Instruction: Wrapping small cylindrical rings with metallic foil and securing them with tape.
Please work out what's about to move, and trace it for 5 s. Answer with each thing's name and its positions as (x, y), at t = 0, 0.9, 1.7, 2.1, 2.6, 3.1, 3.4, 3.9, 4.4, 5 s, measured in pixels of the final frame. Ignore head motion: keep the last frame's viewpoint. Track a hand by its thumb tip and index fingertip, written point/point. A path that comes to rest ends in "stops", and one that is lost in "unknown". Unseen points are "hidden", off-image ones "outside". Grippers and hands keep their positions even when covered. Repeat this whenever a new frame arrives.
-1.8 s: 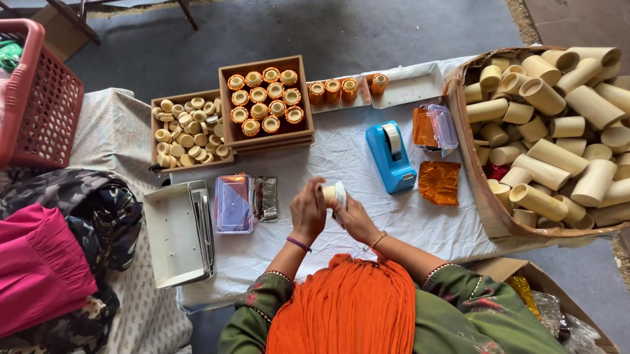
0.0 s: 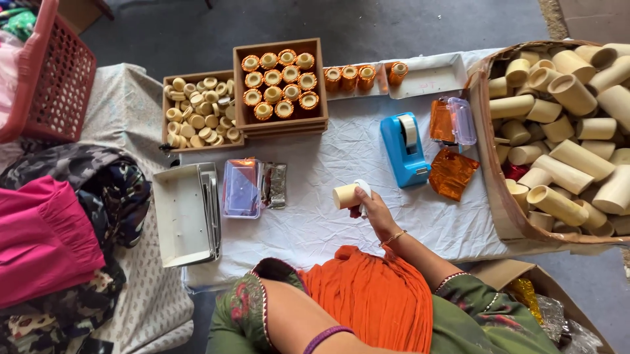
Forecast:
short cream cylindrical tube: (345, 197) (340, 183) (332, 185) (342, 186) (344, 185) (341, 188) (347, 187) (347, 193) (336, 179) (348, 183)
small white cloth: (363, 192) (359, 180) (344, 187) (358, 187) (356, 187) (353, 189) (357, 176) (356, 178) (342, 188) (344, 162)
left hand: outside (337, 177)/(340, 177) (321, 171)/(334, 177) (339, 180)/(339, 178) (337, 178)/(339, 181) (336, 176)/(341, 183) (356, 184)/(345, 174) (349, 186)/(351, 180) (331, 176)/(335, 178) (342, 187)/(346, 182)
right hand: (359, 188)/(351, 195) (355, 180)/(349, 193) (334, 202)/(340, 189) (346, 192)/(350, 189) (343, 196)/(348, 186) (340, 200)/(350, 179) (360, 177)/(353, 194) (362, 175)/(353, 186) (332, 200)/(343, 179) (354, 163)/(346, 161)

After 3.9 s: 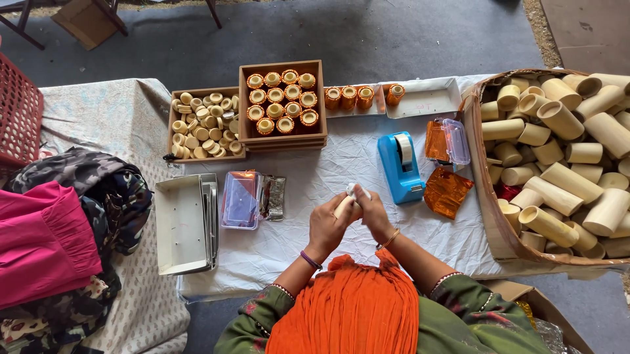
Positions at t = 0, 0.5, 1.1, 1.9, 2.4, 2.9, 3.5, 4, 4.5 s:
short cream cylindrical tube: (344, 206) (332, 191) (344, 195) (339, 200) (337, 201) (340, 203) (351, 209) stops
small white cloth: (352, 191) (337, 199) (340, 175) (340, 183) (334, 182) (341, 188) (352, 191) (353, 195) (349, 198)
left hand: (345, 198)/(347, 192) (328, 189)/(332, 190) (338, 199)/(343, 194) (330, 195)/(333, 189) (331, 197)/(335, 191) (336, 198)/(342, 191) (346, 207)/(351, 203) (352, 209)/(352, 209) (347, 204)/(351, 198)
right hand: (358, 188)/(350, 199) (328, 210)/(338, 190) (350, 176)/(342, 174) (333, 210)/(336, 178) (334, 211)/(328, 179) (343, 200)/(334, 181) (355, 196)/(342, 188) (355, 199)/(343, 187) (347, 207)/(343, 188)

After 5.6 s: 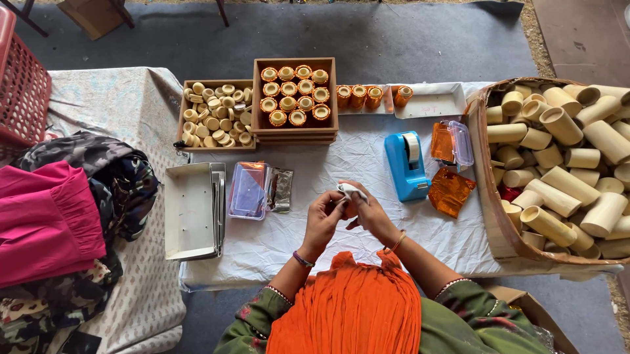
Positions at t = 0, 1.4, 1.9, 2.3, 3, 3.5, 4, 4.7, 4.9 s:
right hand: (354, 193)/(340, 184) (345, 213)/(339, 185) (349, 202)/(344, 185) (349, 205)/(344, 189) (362, 189)/(343, 191) (364, 188)/(348, 189) (361, 191)/(352, 184) (364, 189)/(346, 190) (357, 196)/(349, 186)

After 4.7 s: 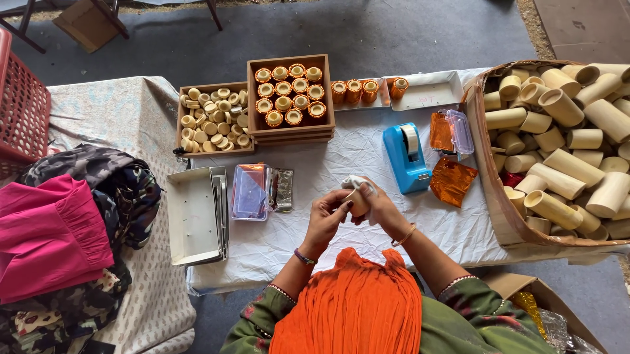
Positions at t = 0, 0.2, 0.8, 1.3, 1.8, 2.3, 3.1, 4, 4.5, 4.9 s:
short cream cylindrical tube: (356, 204) (354, 205) (356, 207) (359, 204) (351, 193) (358, 201) (352, 201) (352, 195) (348, 198) (342, 199)
small white cloth: (357, 184) (357, 189) (356, 190) (359, 184) (366, 183) (357, 182) (364, 199) (367, 202) (363, 202) (361, 204)
left hand: (350, 204)/(354, 196) (352, 203)/(356, 196) (351, 203)/(354, 194) (351, 202)/(356, 197) (338, 195)/(343, 197) (350, 201)/(350, 202) (350, 207)/(352, 193) (365, 213)/(359, 194) (359, 209)/(346, 187) (344, 195)/(338, 186)
right hand: (363, 183)/(346, 185) (357, 191)/(348, 182) (354, 195)/(346, 184) (363, 186)/(348, 184) (366, 188)/(354, 179) (356, 182)/(344, 184) (361, 193)/(351, 197) (368, 185)/(358, 191) (359, 188)/(350, 194) (354, 192)/(348, 199)

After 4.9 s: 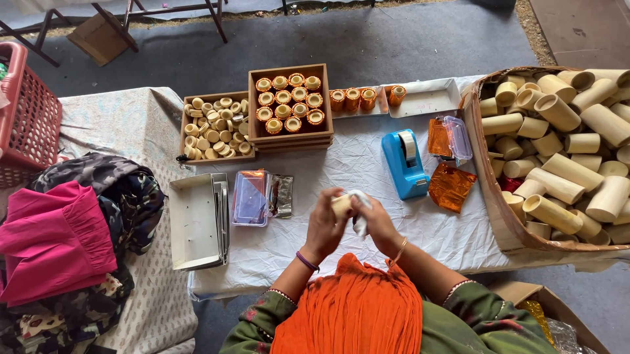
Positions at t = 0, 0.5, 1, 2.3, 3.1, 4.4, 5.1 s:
small white cloth: (360, 209) (356, 210) (357, 210) (347, 211) (366, 200) (365, 201) (364, 205)
left hand: (343, 201)/(337, 192) (332, 197)/(341, 198) (340, 195)/(341, 197) (330, 198)/(341, 201) (351, 207)/(348, 188) stops
right hand: (354, 198)/(348, 204) (351, 205)/(346, 206) (355, 198)/(347, 201) (343, 211)/(348, 204) (363, 190)/(355, 192) (360, 199)/(355, 194) (358, 204)/(356, 198)

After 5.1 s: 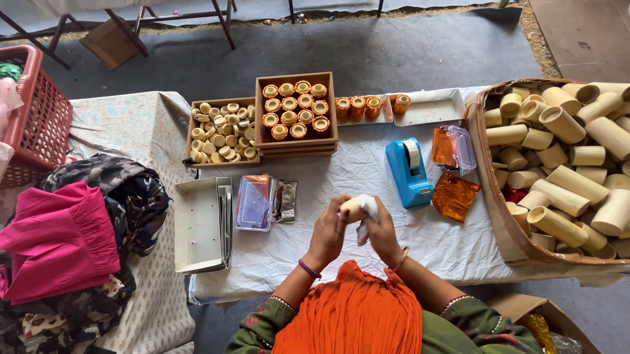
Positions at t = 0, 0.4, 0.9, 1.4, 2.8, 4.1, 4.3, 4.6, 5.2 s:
short cream cylindrical tube: (352, 208) (356, 209) (353, 210) (345, 207) (351, 206) (341, 216) (343, 205) stops
small white cloth: (367, 211) (370, 208) (365, 206) (351, 205) (356, 194) (346, 205) (358, 205) (356, 201) (351, 205)
left hand: (351, 211)/(350, 198) (362, 219)/(354, 196) (358, 215)/(350, 193) (351, 209)/(350, 206) (347, 211)/(346, 211) (332, 202)/(340, 198) (343, 202)/(337, 197) (340, 205)/(336, 193) (330, 200)/(340, 199)
right hand: (362, 210)/(360, 204) (366, 208)/(364, 201) (361, 205)/(355, 203) (347, 220)/(349, 184) (363, 189)/(347, 191) (348, 209)/(346, 204) (358, 197)/(350, 205) (352, 203)/(350, 207) (344, 211)/(350, 204)

